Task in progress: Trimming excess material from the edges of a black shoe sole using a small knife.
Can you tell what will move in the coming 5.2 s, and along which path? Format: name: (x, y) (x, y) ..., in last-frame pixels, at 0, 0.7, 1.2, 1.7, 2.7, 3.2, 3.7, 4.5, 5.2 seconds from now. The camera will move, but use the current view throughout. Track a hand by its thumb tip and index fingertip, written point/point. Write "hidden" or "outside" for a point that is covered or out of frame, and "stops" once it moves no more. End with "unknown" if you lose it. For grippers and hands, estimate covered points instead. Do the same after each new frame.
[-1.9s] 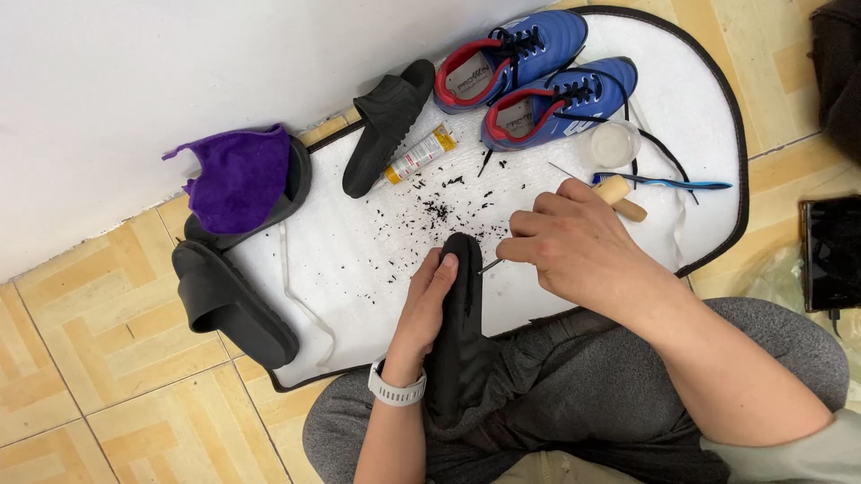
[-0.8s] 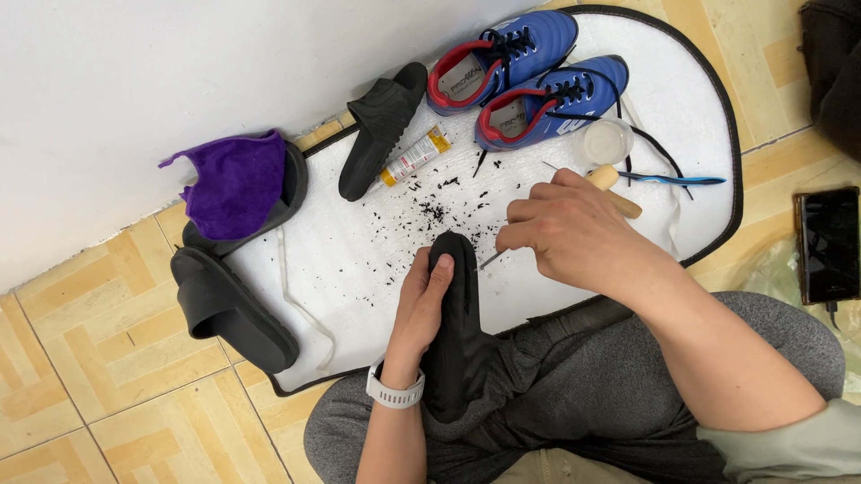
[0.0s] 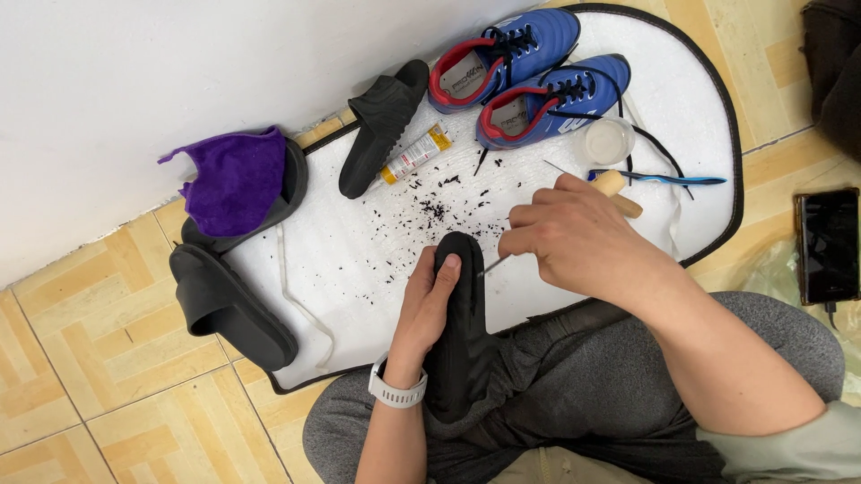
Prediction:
small knife with pale wooden handle: (552, 226) (536, 220) (532, 216) (527, 242) (539, 212) (537, 216) (537, 229) (540, 217) (549, 212)
left hand: (449, 252)/(458, 259) (447, 246)/(453, 254) (449, 239)/(440, 249) (435, 245)/(445, 261) (451, 245)/(445, 255) (460, 237)/(432, 246) (447, 245)/(444, 255) stops
right hand: (535, 236)/(532, 263) (518, 232)/(510, 250) (514, 228)/(507, 247) (508, 250)/(506, 273) (516, 221)/(512, 241) (508, 226)/(513, 246) (503, 247)/(513, 262) (508, 231)/(513, 247) (515, 225)/(518, 240)

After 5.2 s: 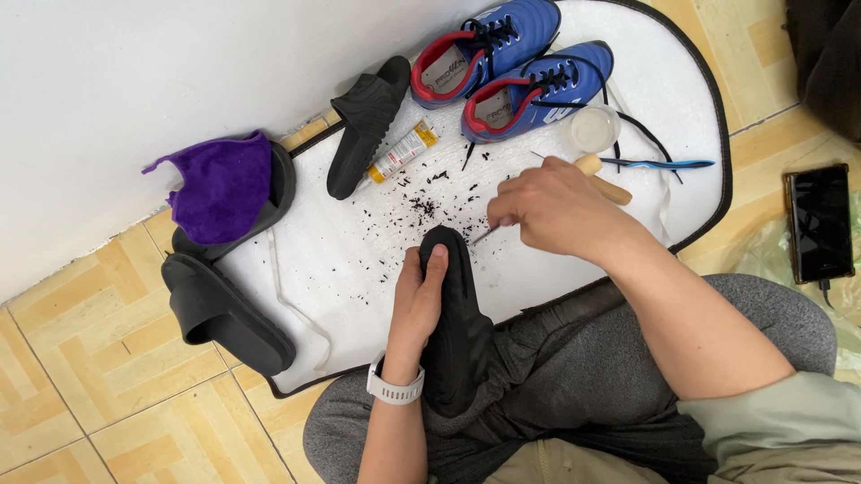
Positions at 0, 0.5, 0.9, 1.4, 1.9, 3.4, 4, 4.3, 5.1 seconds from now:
black slide sandal with ridged strap: (455, 324) (458, 326) (456, 326) (457, 323) (416, 297) (365, 254) (330, 261) (333, 262) (349, 273)
small knife with pale wooden handle: (535, 203) (532, 198) (522, 216) (531, 202) (476, 298) (485, 301) (467, 336) (466, 339) (471, 351)
left hand: (436, 244)/(437, 255) (444, 245)/(443, 257) (449, 243)/(436, 251) (447, 244)/(440, 247) (351, 279)/(386, 250) (372, 257)/(403, 246) (349, 257)/(371, 240) (351, 258)/(373, 244) (374, 268)/(392, 258)
right hand: (502, 218)/(506, 233) (500, 211)/(504, 226) (492, 230)/(495, 247) (498, 216)/(497, 231) (448, 295)/(441, 289) (449, 293)/(442, 264) (446, 336)/(437, 316) (443, 338)/(442, 334) (442, 327)/(446, 340)

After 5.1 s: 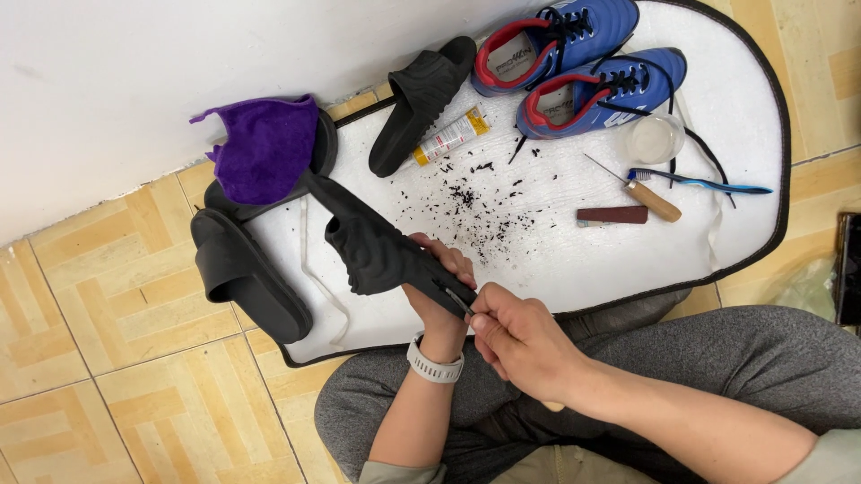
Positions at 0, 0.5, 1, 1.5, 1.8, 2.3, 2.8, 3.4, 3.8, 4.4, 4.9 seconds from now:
black slide sandal with ridged strap: (385, 253) (386, 249) (413, 232) (406, 210) (408, 212) (411, 213) (409, 217) (411, 214) (398, 210) (411, 215) (404, 214)
small knife with pale wooden handle: (503, 348) (508, 329) (544, 337) (527, 294) (505, 288) (515, 296) (516, 296) (526, 304) (531, 306) (514, 292) (526, 310)
left hand: (410, 251)/(430, 244) (406, 249)/(430, 242) (410, 236)/(439, 246) (402, 219)/(427, 227) (404, 213)/(427, 227) (407, 219)/(430, 229) (401, 220)/(427, 227) (403, 221)/(422, 224) (390, 218)/(410, 221) (409, 217)/(434, 229) (394, 217)/(420, 226)
right hand: (475, 321)/(480, 334) (485, 316)/(494, 316) (501, 298)/(492, 315) (508, 281)/(503, 280) (490, 280)/(490, 289) (499, 284)/(502, 302) (500, 286)/(502, 303) (509, 287)/(510, 307) (512, 284)/(510, 301) (497, 279)/(492, 288) (504, 292)/(506, 308)

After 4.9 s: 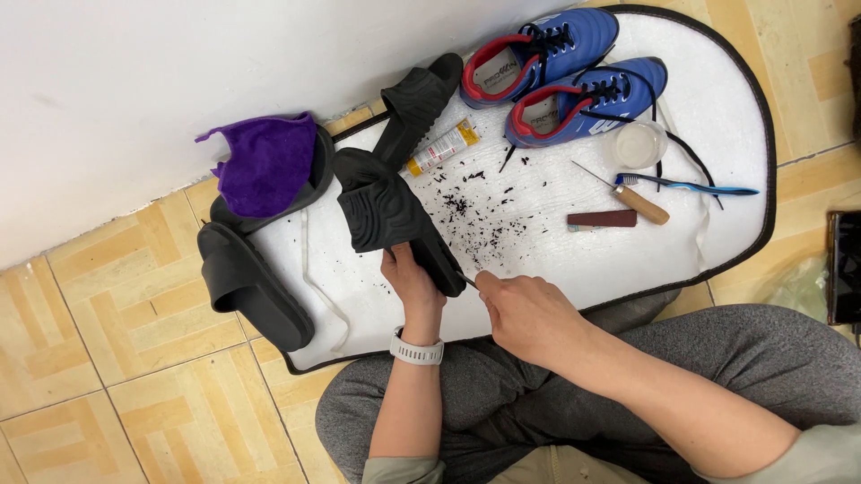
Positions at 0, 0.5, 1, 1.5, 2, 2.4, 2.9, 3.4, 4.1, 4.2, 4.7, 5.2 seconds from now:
black slide sandal with ridged strap: (396, 221) (369, 219) (397, 222) (403, 225) (402, 223) (376, 221) (398, 226) stops
small knife with pale wooden handle: (514, 311) (515, 315) (500, 290) (502, 298) (512, 309) (516, 321) (498, 294) (498, 294) (506, 306) (506, 307) (494, 299) (496, 301)
left hand: (386, 223)/(412, 231) (364, 225)/(388, 228) (395, 225)/(420, 235) (400, 233)/(424, 242) (398, 226)/(419, 233) (379, 234)/(394, 237) (387, 229)/(409, 238) (396, 230)/(421, 240) (407, 240)/(424, 242) (408, 240)/(419, 236) (400, 231)/(417, 231) (406, 228)/(424, 235)
right hand: (492, 293)/(495, 309) (501, 298)/(505, 316) (488, 280)/(488, 295) (486, 285)/(483, 301) (497, 292)/(497, 313) (499, 305)/(503, 327) (484, 280)/(484, 292) (485, 283)/(484, 295) (498, 292)/(487, 280) (501, 293)/(487, 274) (476, 290)/(470, 292) (473, 289)/(473, 300)

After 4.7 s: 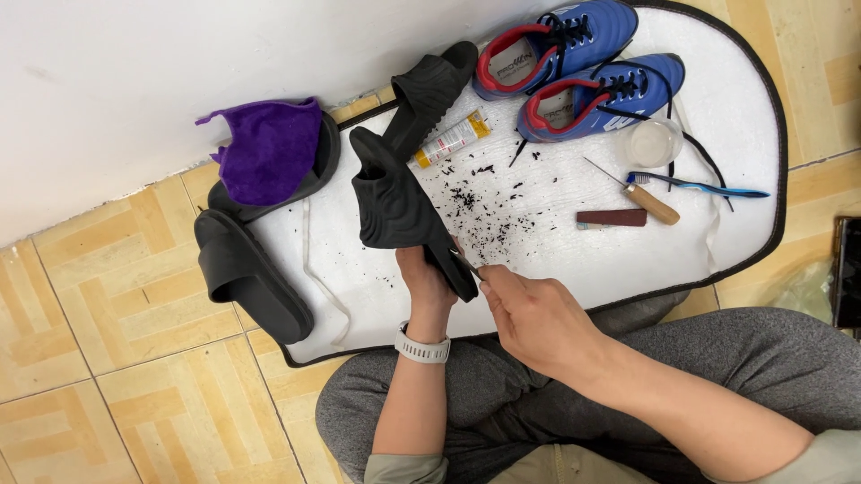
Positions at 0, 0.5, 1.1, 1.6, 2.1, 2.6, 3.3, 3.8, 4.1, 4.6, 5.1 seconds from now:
black slide sandal with ridged strap: (408, 216) (410, 219) (411, 215) (389, 211) (412, 215) (392, 214) (407, 218) (406, 214) (398, 213) (368, 215) (394, 218)
small knife with pale wooden handle: (509, 297) (509, 299) (518, 311) (526, 310) (514, 297) (518, 313) (512, 302) (519, 310) (522, 311) (513, 295) (507, 300)
left hand: (409, 225)/(425, 225) (415, 222)/(434, 230) (415, 218)/(434, 229) (391, 217)/(413, 227) (416, 218)/(437, 232) (395, 221)/(417, 226) (412, 223)/(434, 235) (409, 223)/(425, 222) (402, 224)/(416, 217) (380, 221)/(408, 241) (386, 219)/(419, 238)
right hand: (490, 288)/(484, 289) (487, 287)/(486, 298) (498, 293)/(498, 312) (511, 294)/(509, 315) (500, 282)/(497, 297) (501, 296)/(499, 313) (494, 286)/(493, 301) (503, 290)/(504, 311) (505, 291)/(508, 315) (496, 283)/(494, 291) (489, 293)/(485, 305)

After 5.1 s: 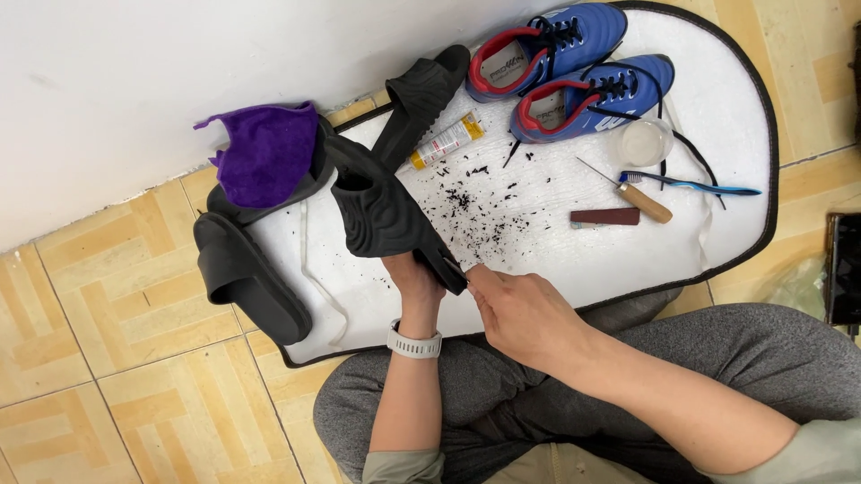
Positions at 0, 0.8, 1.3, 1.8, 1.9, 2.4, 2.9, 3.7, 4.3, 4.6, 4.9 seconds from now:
black slide sandal with ridged strap: (390, 219) (341, 219) (390, 225) (400, 226) (403, 226) (409, 230) (407, 235) stops
small knife with pale wooden handle: (500, 298) (517, 321) (507, 293) (496, 314) (493, 314) (497, 312) (500, 309) (499, 319) (493, 323) stops
left hand: (382, 220)/(415, 238) (355, 233)/(378, 234) (403, 230)/(426, 238) (415, 230)/(443, 240) (412, 232)/(443, 239) (423, 236)/(445, 248) (430, 253)/(449, 265) (417, 242)/(441, 242) (412, 237)/(439, 243) (411, 239)/(440, 242) (419, 240)/(445, 244)
right hand: (482, 291)/(479, 303) (500, 304)/(503, 321) (491, 283)/(483, 280) (481, 309)/(473, 295) (479, 308)/(470, 294) (483, 299)/(478, 297) (493, 301)/(476, 283) (485, 314)/(473, 291) (473, 315)/(478, 311) (473, 315)/(472, 306) (471, 311)/(470, 304)

